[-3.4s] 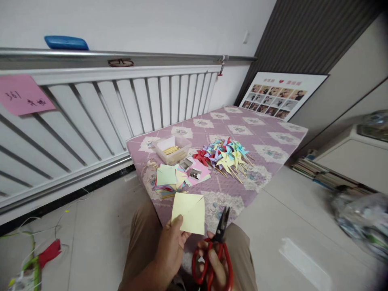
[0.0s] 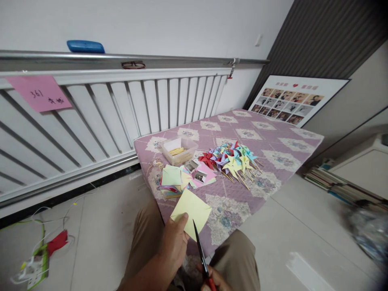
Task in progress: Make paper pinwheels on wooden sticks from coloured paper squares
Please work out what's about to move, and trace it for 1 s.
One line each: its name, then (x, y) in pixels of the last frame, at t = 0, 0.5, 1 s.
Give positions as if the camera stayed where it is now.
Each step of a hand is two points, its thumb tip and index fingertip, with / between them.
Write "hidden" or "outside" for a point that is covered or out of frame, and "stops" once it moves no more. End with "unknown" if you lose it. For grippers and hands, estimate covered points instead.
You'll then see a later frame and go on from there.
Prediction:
left hand: (190, 213)/(191, 207) (187, 214)/(191, 211) (185, 223)/(185, 215)

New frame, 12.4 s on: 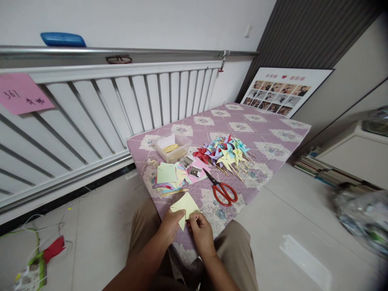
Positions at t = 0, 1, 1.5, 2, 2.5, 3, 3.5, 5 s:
yellow paper square: (185, 208) (185, 209) (185, 211) (187, 222) (188, 220) (188, 215) (188, 213) (189, 211)
left hand: (188, 210)/(188, 207) (187, 213)/(188, 210) (186, 214)/(186, 214) (182, 225)/(186, 224) (182, 221)/(185, 216) (187, 221)/(187, 221) (189, 218)/(187, 217) (191, 215)/(187, 213)
right hand: (191, 214)/(190, 221) (190, 215)/(190, 221) (199, 215)/(198, 217) (186, 220)/(184, 218) (187, 220)/(185, 217) (190, 216)/(188, 214) (189, 215)/(188, 213) (194, 227)/(192, 230)

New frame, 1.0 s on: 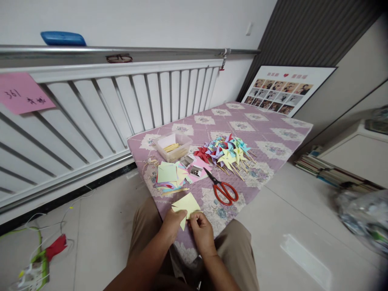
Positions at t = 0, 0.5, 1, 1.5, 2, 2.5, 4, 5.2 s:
yellow paper square: (186, 208) (185, 210) (188, 221) (188, 219) (189, 214) stops
left hand: (188, 212)/(189, 209) (187, 213)/(187, 213) (182, 224)/(187, 223) (183, 220)/(186, 215) (188, 220)/(188, 220) (190, 217)/(188, 216) (192, 214)/(188, 212) (192, 217)/(190, 222)
right hand: (191, 214)/(191, 220) (199, 214)/(198, 216) (187, 219)/(185, 217) (187, 219)/(186, 216) (191, 215)/(189, 213) (190, 214)/(188, 212) (195, 226)/(193, 229) (197, 221)/(197, 230)

